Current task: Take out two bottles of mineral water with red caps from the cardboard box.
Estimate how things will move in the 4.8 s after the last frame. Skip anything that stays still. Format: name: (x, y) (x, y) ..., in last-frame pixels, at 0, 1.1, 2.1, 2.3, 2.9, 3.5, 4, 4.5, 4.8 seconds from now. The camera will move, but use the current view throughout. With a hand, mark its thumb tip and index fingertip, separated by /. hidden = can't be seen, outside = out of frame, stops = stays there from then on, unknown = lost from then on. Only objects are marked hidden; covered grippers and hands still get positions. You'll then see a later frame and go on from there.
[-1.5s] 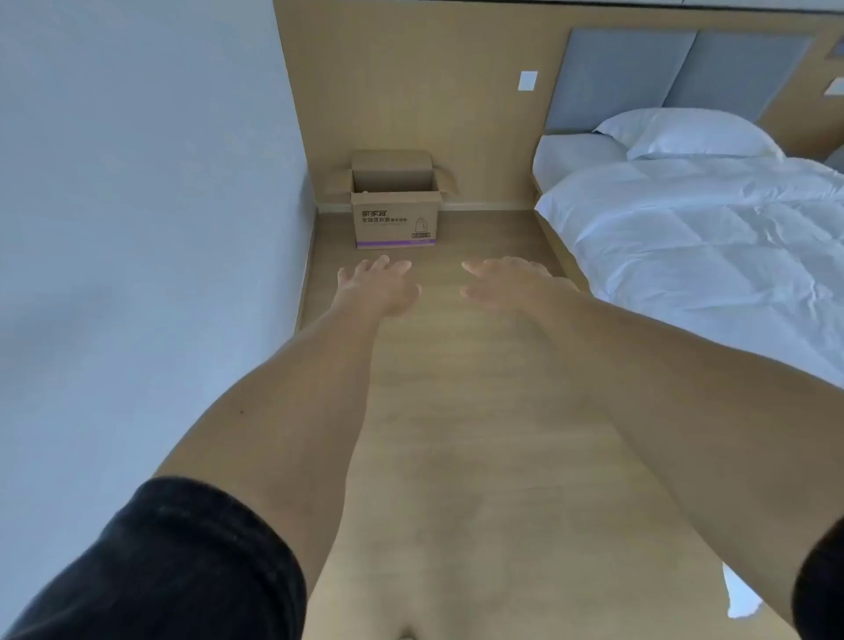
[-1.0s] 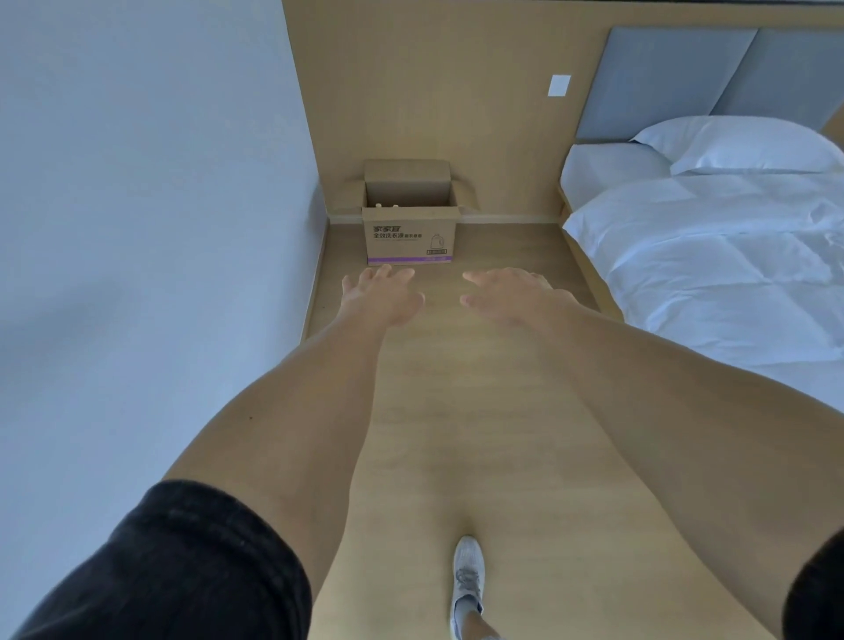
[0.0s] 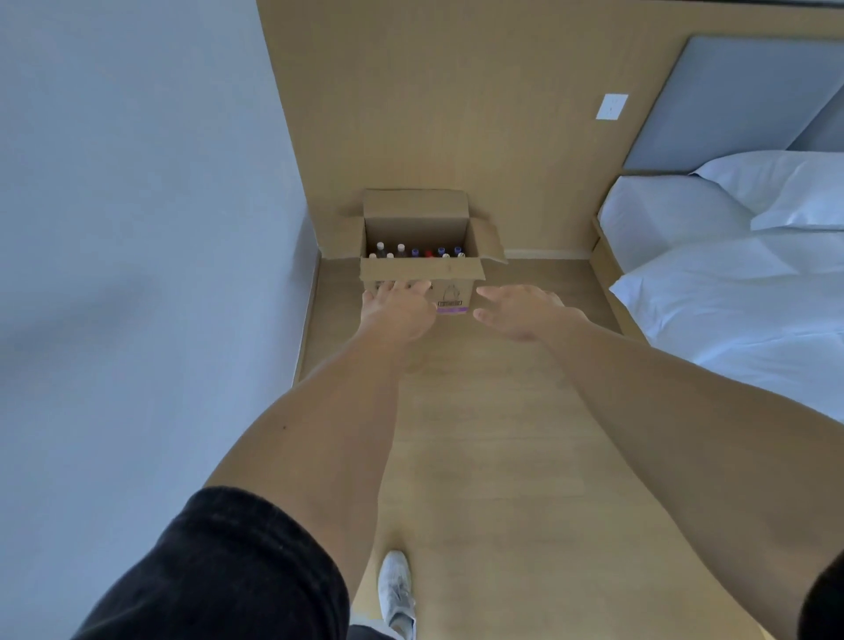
small red-capped water bottle: hidden hidden (413, 277) (413, 277) (413, 277) (413, 277) (415, 280) (414, 264) (412, 223)
tall red-capped water bottle: hidden hidden (429, 274) (429, 274) (429, 274) (429, 274) (426, 276) (427, 267) (425, 228)
left hand: (426, 302)/(425, 281) (432, 161)/(427, 157) (408, 148)/(408, 150) (408, 158)/(408, 160) (415, 208)/(413, 209) (419, 267)/(418, 263) (417, 277)/(416, 279) (414, 265)/(414, 263) (416, 221)/(414, 219)
right hand: (477, 308)/(482, 290) (461, 163)/(463, 162) (430, 150)/(435, 151) (428, 159)/(433, 161) (431, 212)/(432, 212) (429, 264)/(425, 259) (428, 272)/(422, 274) (430, 267)/(425, 264) (428, 224)/(425, 221)

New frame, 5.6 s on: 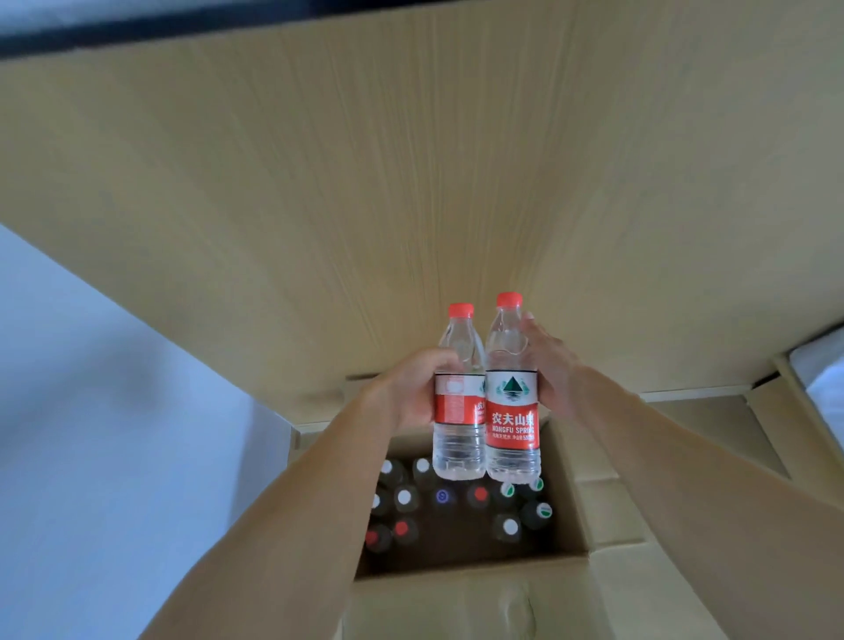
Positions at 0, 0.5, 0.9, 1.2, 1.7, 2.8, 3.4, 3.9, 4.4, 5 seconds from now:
small red-capped water bottle: (459, 399) (528, 338) (636, 333) outside hidden hidden hidden hidden hidden hidden
tall red-capped water bottle: (512, 395) (597, 348) (727, 346) outside hidden hidden hidden hidden hidden hidden
left hand: (470, 375)/(480, 369) (551, 311)/(548, 309) (677, 318)/(646, 314) outside unknown
right hand: (519, 313)/(495, 331) (575, 305)/(572, 310) (732, 271)/(703, 296) outside unknown

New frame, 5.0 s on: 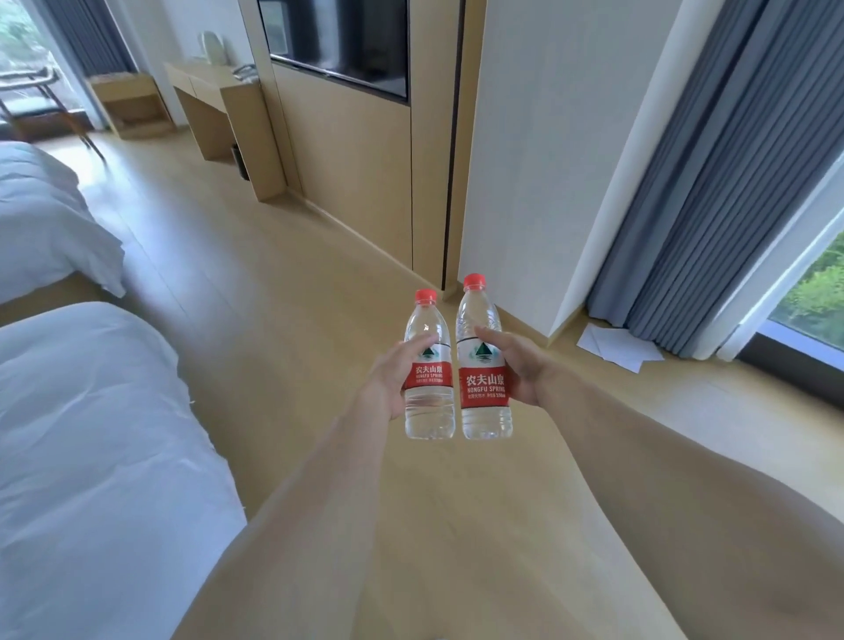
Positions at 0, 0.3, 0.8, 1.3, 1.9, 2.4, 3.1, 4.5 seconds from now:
small red-capped water bottle: (429, 369) (393, 313) (345, 236) (293, 198) (221, 155) (189, 135) (152, 114) (105, 72)
tall red-capped water bottle: (483, 363) (437, 295) (374, 220) (317, 186) (242, 147) (208, 130) (170, 109) (117, 66)
left hand: (443, 340)/(439, 349) (402, 277)/(403, 297) (343, 210)/(341, 228) (290, 175)/(291, 191) (219, 136)/(225, 150) (185, 118)/(192, 131) (148, 98)/(156, 111) (102, 59)/(109, 71)
right hand: (468, 331)/(461, 346) (423, 269)/(418, 284) (360, 201)/(357, 216) (303, 169)/(300, 182) (229, 132)/(230, 145) (194, 115)/(195, 130) (156, 98)/(160, 110) (106, 56)/(110, 67)

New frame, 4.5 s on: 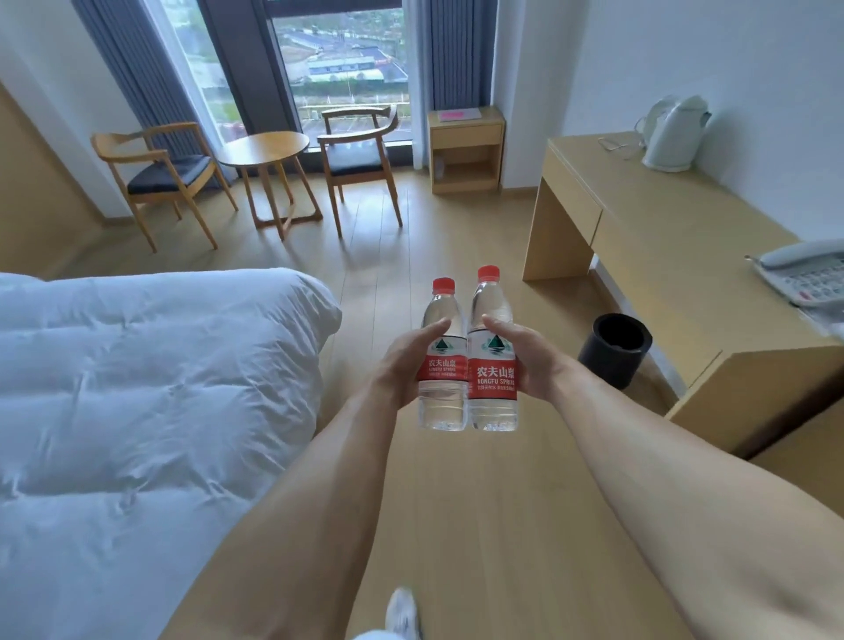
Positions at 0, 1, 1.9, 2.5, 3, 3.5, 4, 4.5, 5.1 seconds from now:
small red-capped water bottle: (443, 359) (515, 198) (624, 146) (675, 129) (700, 127) (711, 123) (713, 134) (709, 127) (712, 120)
tall red-capped water bottle: (492, 354) (548, 211) (648, 170) (691, 156) (721, 155) (738, 156) (735, 164) (735, 165) (731, 152)
left hand: (455, 323)/(457, 338) (527, 182)/(528, 198) (641, 137)/(637, 157) (694, 126)/(696, 140) (717, 126)/(719, 137) (715, 133)/(722, 133) (711, 144)/(725, 141) (714, 136)/(725, 133) (730, 120)/(740, 118)
right hand: (476, 321)/(466, 336) (541, 177)/(536, 195) (650, 139)/(641, 156) (696, 123)/(698, 141) (721, 129)/(724, 140) (729, 138)/(748, 141) (723, 150)/(749, 149) (722, 152)/(749, 148) (738, 134)/(757, 129)

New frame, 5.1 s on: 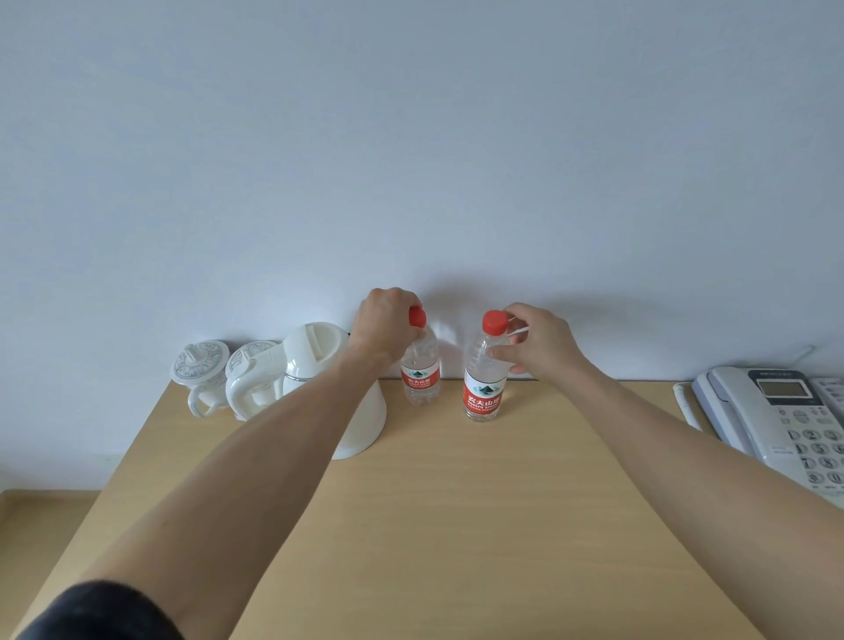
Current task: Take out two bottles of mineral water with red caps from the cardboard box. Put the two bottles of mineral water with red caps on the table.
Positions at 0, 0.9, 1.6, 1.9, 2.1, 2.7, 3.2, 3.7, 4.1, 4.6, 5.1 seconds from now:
tall red-capped water bottle: (487, 371) (459, 355) (462, 355) (461, 356) (461, 356) (460, 368) (460, 368) (460, 368) hidden hidden hidden
left hand: (416, 329)/(418, 313) (420, 331)/(405, 325) (421, 329)/(403, 327) (419, 330)/(403, 329) (422, 328)/(400, 326) (434, 259)/(415, 239) (533, 363)/(522, 321) outside unknown
right hand: (487, 353)/(496, 328) (452, 332)/(466, 313) (456, 332)/(468, 309) (458, 330)/(468, 308) (460, 328)/(469, 309) (494, 271)/(504, 280) (571, 387)/(588, 376) outside unknown

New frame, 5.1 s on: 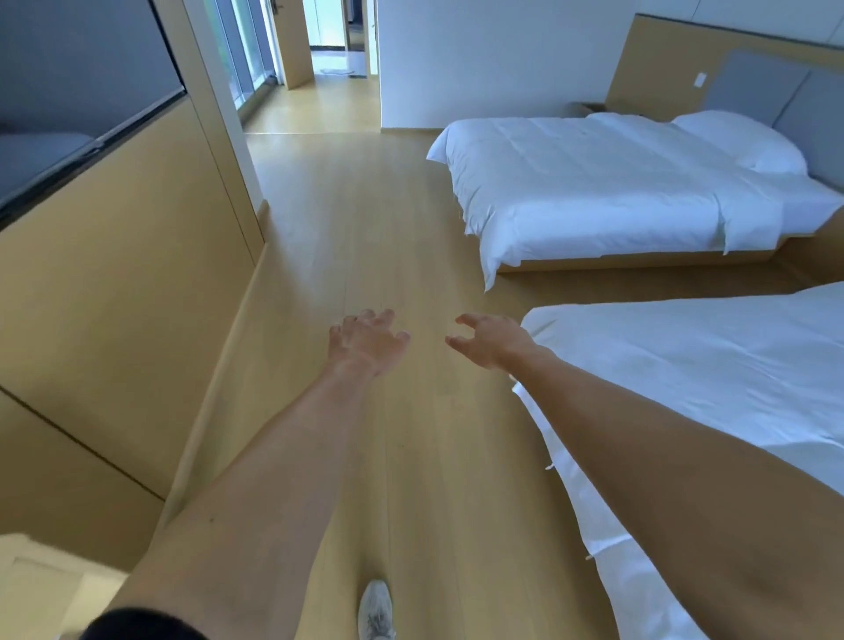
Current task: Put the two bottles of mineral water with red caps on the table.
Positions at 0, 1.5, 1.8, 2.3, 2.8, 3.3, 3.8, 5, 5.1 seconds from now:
left hand: (403, 330)/(389, 317) (400, 135)/(394, 133) (392, 120)/(388, 119) (387, 100)/(382, 99) (384, 79)/(379, 77) (380, 70)/(376, 70) (379, 57)/(378, 57) (419, 43)/(420, 43) (425, 40)/(427, 40)
right hand: (445, 335)/(457, 318) (428, 140)/(433, 139) (414, 124)/(420, 123) (403, 104)/(409, 104) (399, 82)/(403, 83) (390, 73)/(394, 74) (390, 60)/(394, 62) (423, 43)/(429, 44) (429, 41)/(435, 42)

